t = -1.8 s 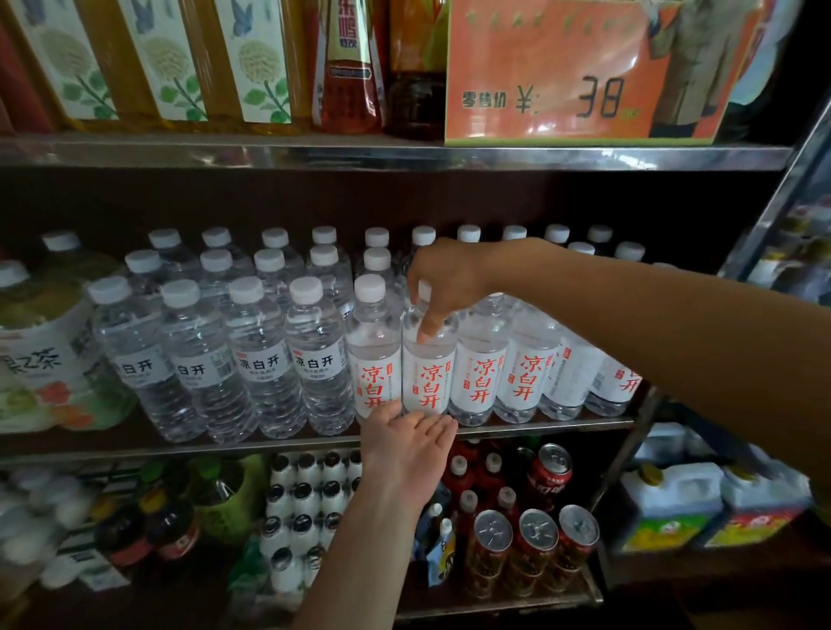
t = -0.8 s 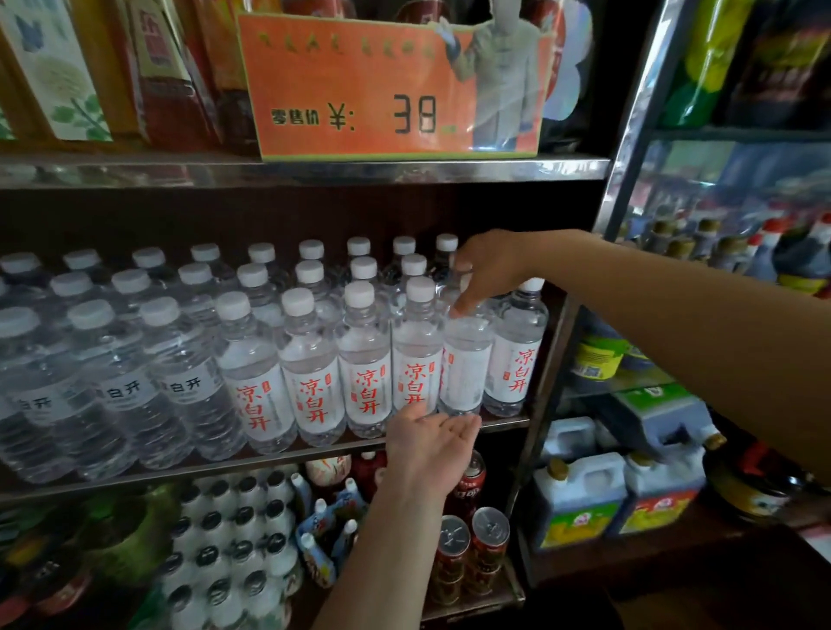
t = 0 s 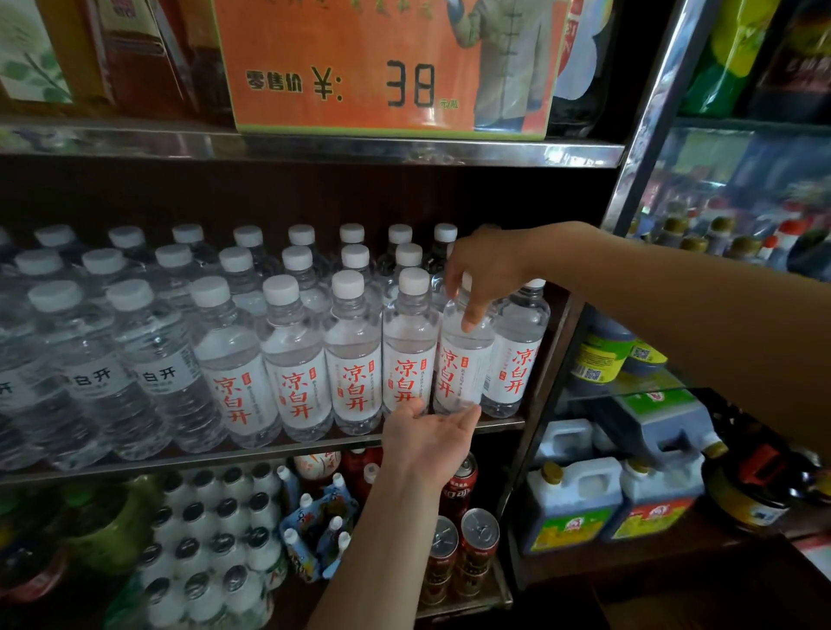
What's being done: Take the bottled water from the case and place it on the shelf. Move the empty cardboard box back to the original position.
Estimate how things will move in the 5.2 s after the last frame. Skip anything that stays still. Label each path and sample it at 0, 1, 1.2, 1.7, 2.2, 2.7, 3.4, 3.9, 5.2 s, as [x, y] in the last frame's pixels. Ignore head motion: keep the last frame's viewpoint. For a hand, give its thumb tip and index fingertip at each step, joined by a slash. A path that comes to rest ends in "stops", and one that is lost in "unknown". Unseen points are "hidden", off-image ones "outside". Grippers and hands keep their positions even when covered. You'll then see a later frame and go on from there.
left hand: [435, 396]/[469, 403] [437, 399]/[474, 410] [440, 394]/[477, 403] [437, 390]/[477, 403] [415, 406]/[440, 435] [173, 424]/[220, 436] unknown
right hand: [461, 330]/[448, 297] [470, 317]/[452, 264] [527, 311]/[513, 260] [523, 333]/[520, 277] [520, 328]/[495, 259] [302, 360]/[304, 359] unknown

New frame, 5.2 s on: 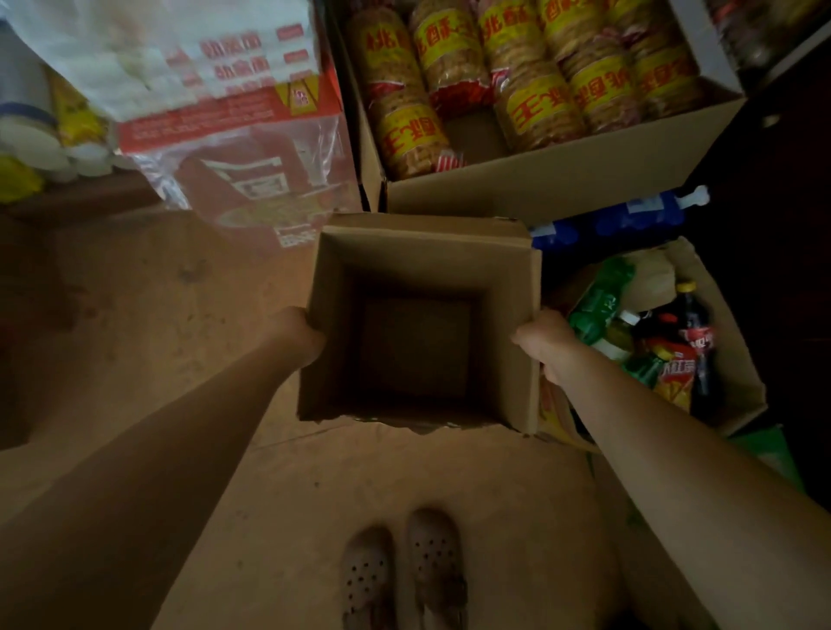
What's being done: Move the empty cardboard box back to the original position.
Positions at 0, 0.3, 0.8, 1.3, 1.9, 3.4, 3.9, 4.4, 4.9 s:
empty open cardboard box: [419, 327] [391, 325] outside hidden hidden hidden hidden hidden hidden
left hand: [326, 330]/[323, 333] [273, 343]/[275, 339] outside unknown
right hand: [516, 332]/[520, 317] [503, 316]/[506, 304] [288, 307]/[324, 259] unknown

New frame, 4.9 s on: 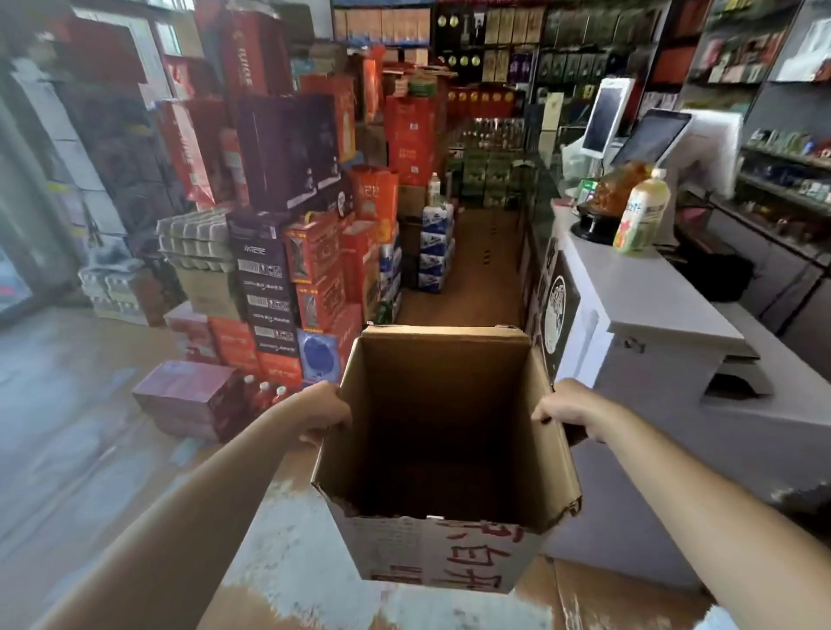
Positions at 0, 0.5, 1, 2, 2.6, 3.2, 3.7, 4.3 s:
empty open cardboard box: [444, 448] [445, 316] [451, 254] [448, 199] [436, 212] [427, 239] [422, 259] [412, 260]
left hand: [347, 423]/[348, 416] [387, 305]/[388, 303] [411, 246]/[413, 248] [423, 196]/[421, 199] [422, 218]/[420, 219] [423, 245]/[417, 249] [421, 265]/[414, 269] [409, 267]/[404, 269]
right hand: [538, 416]/[545, 411] [496, 293]/[504, 291] [489, 238]/[497, 237] [469, 191]/[471, 191] [447, 204]/[446, 205] [433, 231]/[433, 233] [426, 250]/[424, 252] [415, 251]/[413, 252]

